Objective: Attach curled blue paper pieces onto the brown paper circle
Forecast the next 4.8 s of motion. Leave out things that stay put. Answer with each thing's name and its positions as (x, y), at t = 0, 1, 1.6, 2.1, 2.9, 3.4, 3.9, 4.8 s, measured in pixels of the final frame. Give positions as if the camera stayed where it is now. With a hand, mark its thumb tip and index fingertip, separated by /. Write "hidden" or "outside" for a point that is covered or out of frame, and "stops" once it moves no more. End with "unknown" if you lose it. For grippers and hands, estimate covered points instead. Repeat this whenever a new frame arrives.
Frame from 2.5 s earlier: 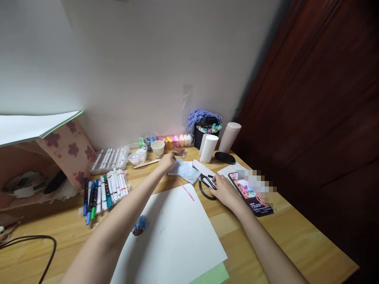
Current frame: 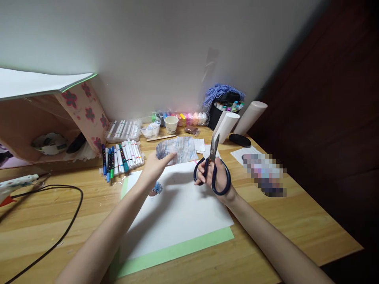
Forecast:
blue and white colored paper: (176, 150) (196, 158) (173, 152) (163, 150) (192, 165) (186, 170) (187, 172) (192, 168)
black scissors: (211, 163) (222, 166) (202, 170) (190, 185) (225, 163) (190, 191) (188, 192) (219, 166)
left hand: (178, 152)/(175, 149) (185, 159)/(186, 166) (175, 152)/(172, 150) (168, 148)/(166, 148) (192, 167)/(191, 167) (189, 169)/(193, 170) (187, 160)/(197, 166) (191, 170)/(201, 167)
right hand: (214, 156)/(202, 166) (204, 162)/(211, 163) (201, 165)/(193, 174) (195, 181)/(185, 193) (202, 163)/(213, 162) (194, 183)/(191, 185) (195, 183)/(189, 185) (201, 167)/(208, 168)

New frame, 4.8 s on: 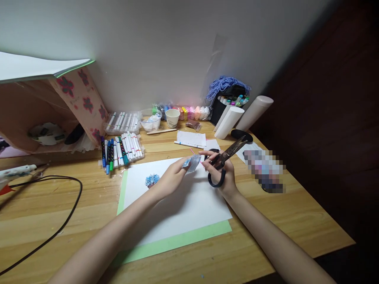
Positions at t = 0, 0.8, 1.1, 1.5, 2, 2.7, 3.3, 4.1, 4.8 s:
blue and white colored paper: (193, 163) (191, 175) (191, 178) (185, 182) (188, 181) (187, 175) (188, 166) (157, 148) (160, 151)
black scissors: (221, 160) (215, 168) (214, 169) (211, 176) (210, 173) (210, 167) (210, 164) (186, 184) (183, 187)
left hand: (192, 163)/(202, 161) (193, 171)/(194, 181) (193, 176)/(198, 183) (193, 179)/(197, 190) (194, 176)/(191, 184) (189, 161)/(185, 173) (179, 157)/(179, 167) (152, 138)/(150, 152) (154, 140)/(154, 152)
right hand: (203, 161)/(210, 162) (200, 176)/(209, 166) (201, 173)/(206, 171) (197, 189)/(204, 176) (195, 182)/(206, 171) (196, 175)/(205, 167) (191, 169)/(197, 170) (197, 172)/(176, 197) (198, 174)/(172, 203)

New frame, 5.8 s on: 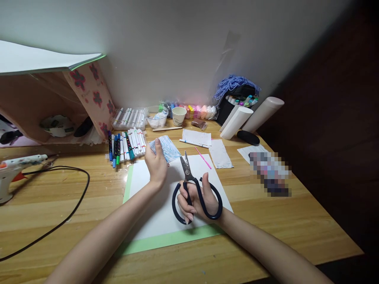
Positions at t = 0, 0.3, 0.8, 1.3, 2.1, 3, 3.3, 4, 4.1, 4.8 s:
blue and white colored paper: (167, 148) (165, 147) (167, 148) (168, 149) (170, 149) (175, 153) (175, 153) (178, 156) (178, 156) (181, 158)
black scissors: (190, 181) (189, 182) (191, 181) (192, 181) (193, 180) (195, 179) (195, 178) (196, 175) stops
left hand: (159, 140)/(159, 151) (157, 139)/(158, 149) (159, 140)/(161, 150) (161, 139)/(163, 150) (161, 139)/(164, 150) (170, 142)/(172, 153) (169, 142)/(170, 153) (173, 144)/(174, 155) (173, 144)/(174, 155) (176, 146)/(176, 157)
right hand: (208, 171)/(187, 197) (205, 171)/(186, 198) (205, 169)/(192, 196) (206, 170)/(193, 196) (212, 170)/(192, 195) (213, 167)/(193, 193) (211, 168)/(194, 193) (213, 166)/(193, 189) (213, 166)/(193, 189) (216, 164)/(193, 187)

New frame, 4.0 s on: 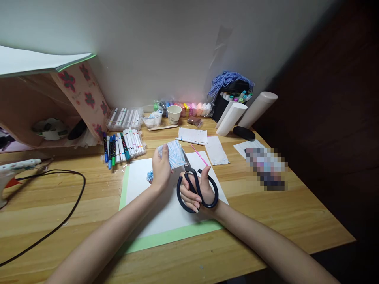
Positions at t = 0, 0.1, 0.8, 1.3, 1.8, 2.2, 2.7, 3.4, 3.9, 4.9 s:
blue and white colored paper: (174, 155) (173, 154) (176, 157) (179, 159) (183, 164) (189, 168) (189, 170) (188, 165) (176, 152) (180, 139)
black scissors: (191, 173) (191, 173) (192, 171) (194, 170) (216, 155) (220, 154) (217, 155) (212, 157) (199, 164) (191, 173)
left hand: (167, 143)/(169, 154) (167, 143)/(169, 154) (170, 145)/(171, 156) (174, 147)/(175, 157) (181, 151)/(177, 161) (185, 154)/(180, 167) (184, 154)/(179, 168) (181, 150)/(175, 165) (172, 141)/(166, 154) (176, 130)/(171, 143)
right hand: (208, 164)/(188, 187) (208, 163)/(188, 187) (211, 161)/(188, 185) (212, 159)/(191, 182) (196, 159)/(201, 160) (195, 161)/(205, 160) (195, 160)/(203, 160) (189, 168)/(200, 162) (198, 154)/(188, 171) (205, 167)/(184, 185)

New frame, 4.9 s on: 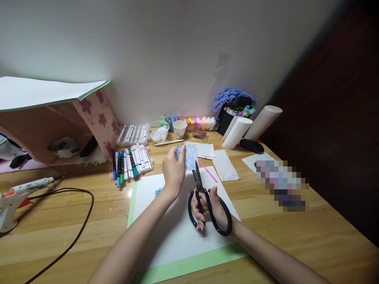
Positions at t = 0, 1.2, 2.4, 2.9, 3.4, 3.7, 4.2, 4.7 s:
blue and white colored paper: (188, 156) (188, 156) (193, 162) (195, 164) (197, 166) stops
black scissors: (201, 192) (201, 194) (203, 190) (204, 186) stops
left hand: (184, 147)/(180, 160) (182, 148)/(178, 160) (186, 152)/(182, 164) (190, 154)/(186, 165) (192, 155)/(189, 166) (194, 156)/(191, 167) stops
right hand: (216, 186)/(195, 206) (207, 192)/(195, 204) (207, 189)/(195, 201) (217, 182)/(198, 199) (217, 182)/(198, 198) (218, 182)/(198, 197) (213, 185)/(199, 197) (216, 182)/(199, 196)

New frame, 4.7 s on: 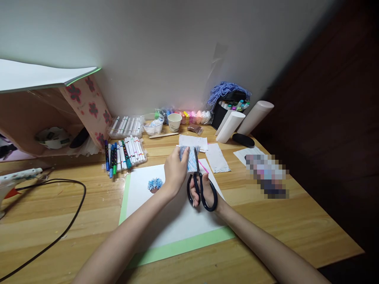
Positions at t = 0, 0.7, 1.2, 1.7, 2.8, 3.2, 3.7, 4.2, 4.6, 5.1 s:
blue and white colored paper: (190, 159) (191, 159) (183, 154) (197, 165) (186, 154) (181, 150) (199, 168) stops
black scissors: (198, 176) (199, 174) (201, 171) (222, 162) (191, 185) (196, 178) (233, 157) (230, 156) (230, 156) (233, 158)
left hand: (188, 149)/(185, 158) (189, 149)/(186, 160) (181, 143)/(177, 155) (196, 155)/(190, 165) (181, 145)/(178, 156) (175, 140)/(172, 153) (203, 156)/(194, 167) (204, 159)/(199, 156) (203, 160)/(201, 161) (203, 159)/(199, 160)
right hand: (207, 172)/(191, 185) (203, 172)/(192, 184) (213, 165)/(194, 182) (199, 166)/(207, 166) (196, 176)/(184, 195) (201, 168)/(188, 186) (207, 158)/(217, 158) (205, 159)/(212, 160) (205, 160)/(212, 160) (207, 163)/(218, 161)

